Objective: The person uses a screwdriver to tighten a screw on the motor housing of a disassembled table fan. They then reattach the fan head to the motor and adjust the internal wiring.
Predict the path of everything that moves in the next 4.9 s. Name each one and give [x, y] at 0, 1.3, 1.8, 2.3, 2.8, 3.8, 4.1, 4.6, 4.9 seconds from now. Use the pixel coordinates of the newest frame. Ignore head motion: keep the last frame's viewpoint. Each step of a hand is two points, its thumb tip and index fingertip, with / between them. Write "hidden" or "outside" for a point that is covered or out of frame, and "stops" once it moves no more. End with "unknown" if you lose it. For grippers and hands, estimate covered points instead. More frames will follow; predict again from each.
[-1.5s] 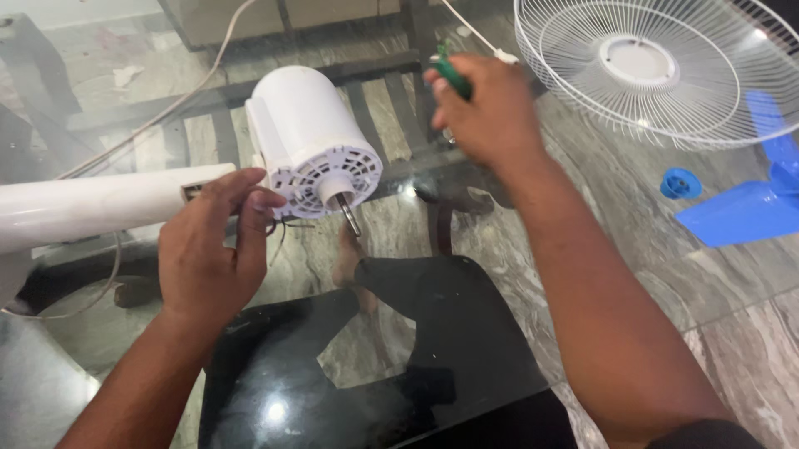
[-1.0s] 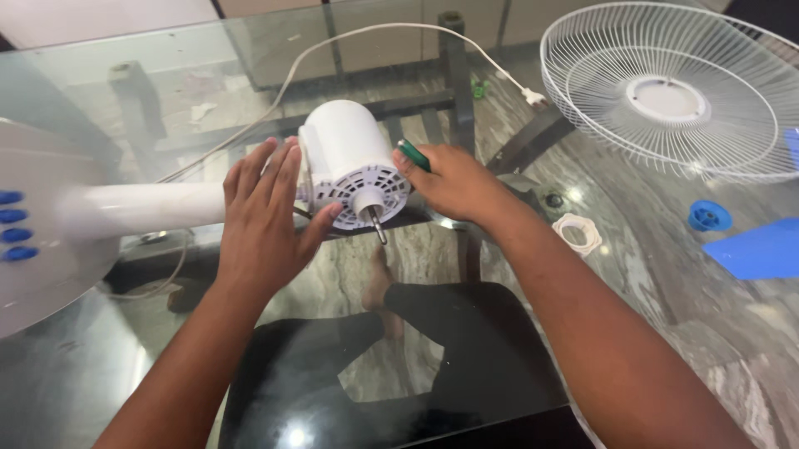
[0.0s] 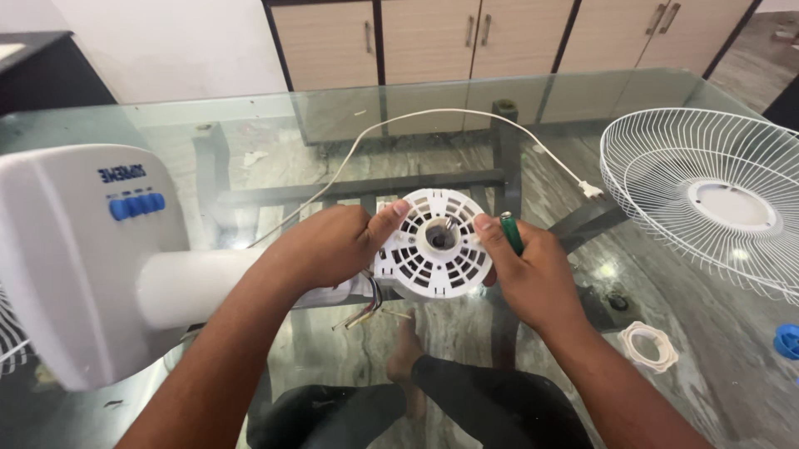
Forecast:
green-handled screwdriver: [512, 234] [529, 167] [453, 100] [415, 163] [421, 172] [409, 174] [416, 195] stops
white table fan body with motor: [243, 277] [253, 282] [247, 276] [238, 262] stops
left hand: [404, 205]/[357, 263] [403, 207]/[413, 208] [395, 221]/[418, 214] [316, 77]/[314, 95] [382, 172]/[388, 161] [395, 189]/[406, 180] [410, 202]/[431, 196] [412, 209]/[432, 211] [420, 219]/[426, 220]
right hand: [481, 220]/[472, 246] [545, 176]/[518, 171] [450, 118]/[450, 78] [412, 185]/[403, 133] [434, 183]/[406, 133] [411, 186]/[394, 135] [402, 170]/[400, 131] [406, 172]/[404, 147] [409, 174]/[397, 153]

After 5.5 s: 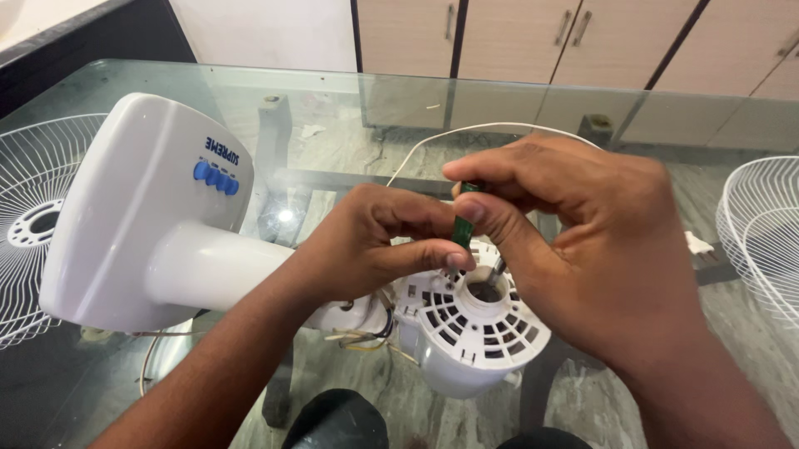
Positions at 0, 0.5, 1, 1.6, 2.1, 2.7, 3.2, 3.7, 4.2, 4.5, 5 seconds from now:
green-handled screwdriver: [463, 232] [463, 231] [463, 243] [461, 243] [463, 235] [460, 243] [466, 208] [470, 209] [459, 237] [453, 234] [462, 242]
left hand: [460, 263]/[467, 248] [459, 254]/[465, 241] [454, 260]/[467, 246] [455, 262]/[464, 244] [453, 255]/[465, 238] [452, 265]/[467, 246] [457, 267]/[468, 257] [456, 262]/[470, 253] [454, 258]/[468, 251] [447, 253]/[470, 239] [446, 253]/[467, 231]
right hand: [463, 207]/[460, 175] [465, 204]/[467, 168] [452, 222]/[456, 178] [454, 216]/[460, 165] [459, 212]/[471, 167] [449, 223]/[449, 185] [437, 228]/[447, 170] [444, 225]/[452, 181] [445, 217]/[467, 180] [463, 211]/[458, 180] [466, 211]/[461, 190]

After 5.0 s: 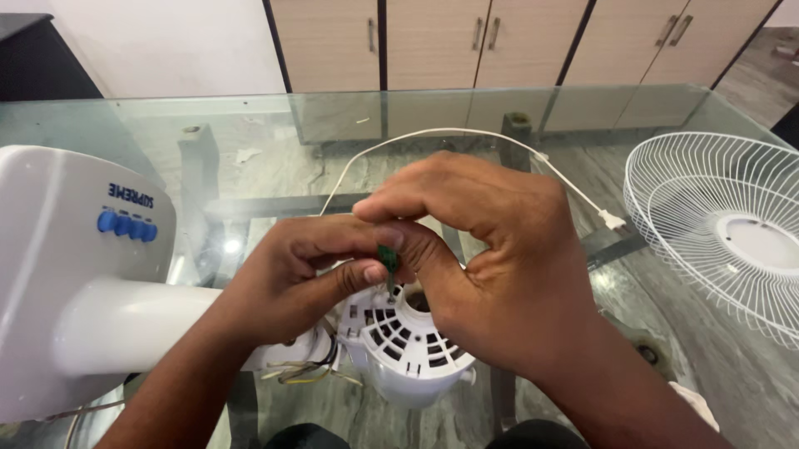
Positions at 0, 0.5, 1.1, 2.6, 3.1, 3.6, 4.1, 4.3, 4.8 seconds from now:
green-handled screwdriver: [388, 258] [385, 250] [376, 226] [392, 259] [391, 259] [386, 229] [392, 260] [391, 265] [385, 272]
left hand: [378, 270]/[398, 244] [378, 270]/[396, 243] [376, 278]/[389, 248] [382, 280]/[405, 255] [386, 280]/[404, 257] [387, 276]/[400, 267] [391, 281]/[406, 265] [388, 281]/[407, 266] [383, 287]/[395, 267]
right hand: [381, 228]/[372, 207] [373, 231]/[372, 205] [364, 252]/[352, 194] [373, 239]/[379, 188] [372, 242]/[375, 195] [371, 241]/[345, 196] [367, 241]/[374, 204] [372, 240]/[378, 213] [361, 247]/[376, 218]

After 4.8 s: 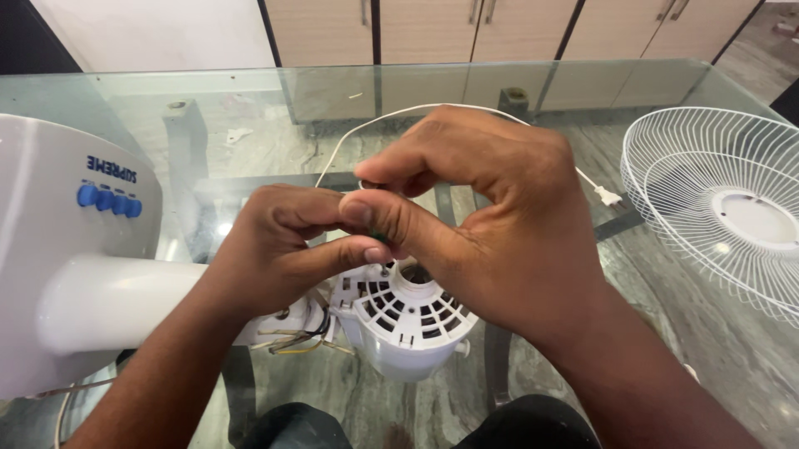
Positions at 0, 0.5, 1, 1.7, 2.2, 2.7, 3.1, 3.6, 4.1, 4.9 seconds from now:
green-handled screwdriver: [380, 236] [375, 192] [384, 233] [380, 212] [379, 208] [372, 220] [379, 217] [384, 217] [396, 223] [415, 194]
left hand: [377, 253]/[390, 233] [374, 250]/[381, 233] [373, 247]/[381, 224] [370, 234]/[389, 207] [369, 237]/[387, 218] [372, 251]/[388, 229] [372, 252]/[384, 234] [378, 258]/[387, 245] [388, 266]/[389, 248] [381, 277]/[400, 244]
right hand: [353, 206]/[368, 176] [348, 209]/[358, 169] [359, 206]/[359, 169] [372, 182]/[366, 155] [373, 184]/[357, 163] [369, 198]/[366, 168] [371, 196]/[373, 156] [383, 198]/[369, 159] [372, 206]/[373, 148] [382, 163]/[398, 93]

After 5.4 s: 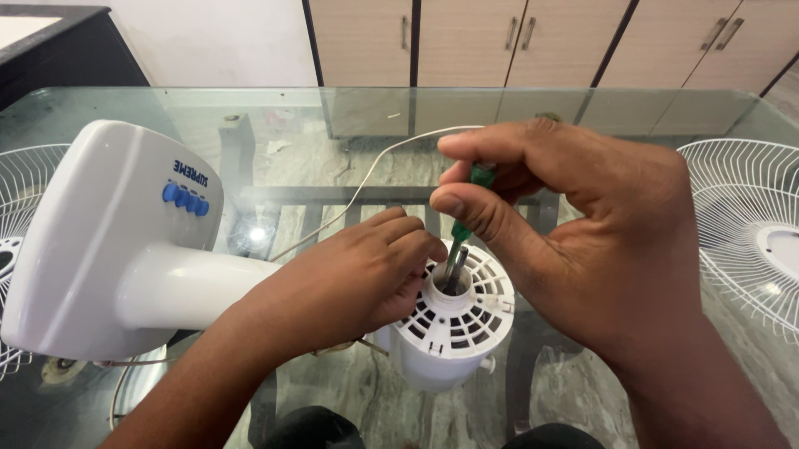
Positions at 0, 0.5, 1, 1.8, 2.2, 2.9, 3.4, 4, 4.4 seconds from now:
green-handled screwdriver: [463, 228] [522, 193] [513, 230] [561, 179] [745, 245] hidden hidden hidden hidden
small metal screw: hidden hidden [416, 217] [490, 155] hidden hidden hidden hidden hidden
left hand: [414, 294]/[433, 260] [410, 258]/[417, 228] [407, 216]/[391, 194] [401, 225]/[384, 221] [385, 220]/[372, 220] [376, 195]/[368, 205] [377, 191]/[375, 199] stops
right hand: [435, 195]/[450, 143] [449, 186]/[461, 175] [427, 237]/[433, 217] [498, 174]/[504, 149] [701, 246]/[696, 233] [626, 293]/[628, 279] [642, 285]/[641, 267] [584, 295]/[587, 284] [614, 292]/[616, 284]

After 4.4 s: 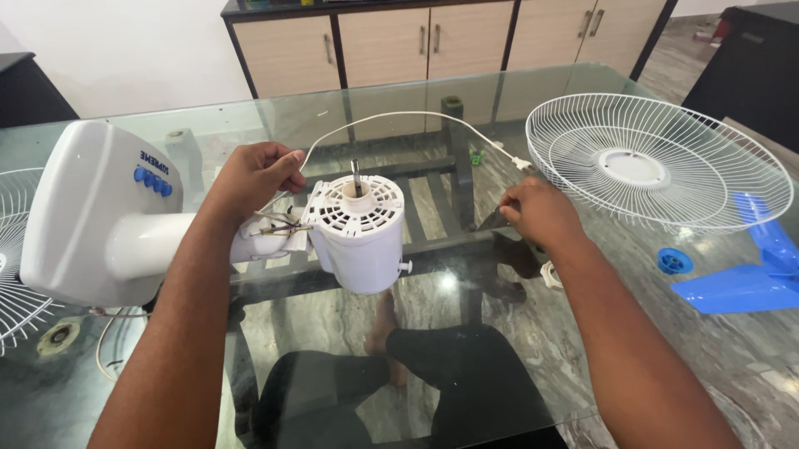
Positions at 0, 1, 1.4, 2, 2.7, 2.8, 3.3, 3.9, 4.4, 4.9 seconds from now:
green-handled screwdriver: hidden [499, 202] hidden hidden hidden hidden [430, 253] [463, 229] [477, 214] [540, 192]
white table fan body with motor: [177, 246] [177, 246] [177, 246] [177, 246] [163, 253] [161, 257] [170, 258] [222, 265] stops
left hand: [299, 155]/[302, 165] [298, 153]/[300, 169] [325, 187]/[322, 187] [265, 149]/[260, 178] [259, 230]/[256, 216] [249, 238]/[254, 224] [247, 247]/[261, 214] [337, 263]/[309, 219] [344, 251]/[311, 199] [301, 220]/[301, 187]
right hand: [505, 213]/[506, 208] [470, 205]/[482, 185] [398, 270]/[406, 226] [399, 276]/[408, 255] [399, 270]/[401, 257] [399, 268]/[404, 257] [408, 263]/[412, 256] [448, 239]/[449, 227] [461, 223]/[463, 205] [529, 199]/[541, 182]

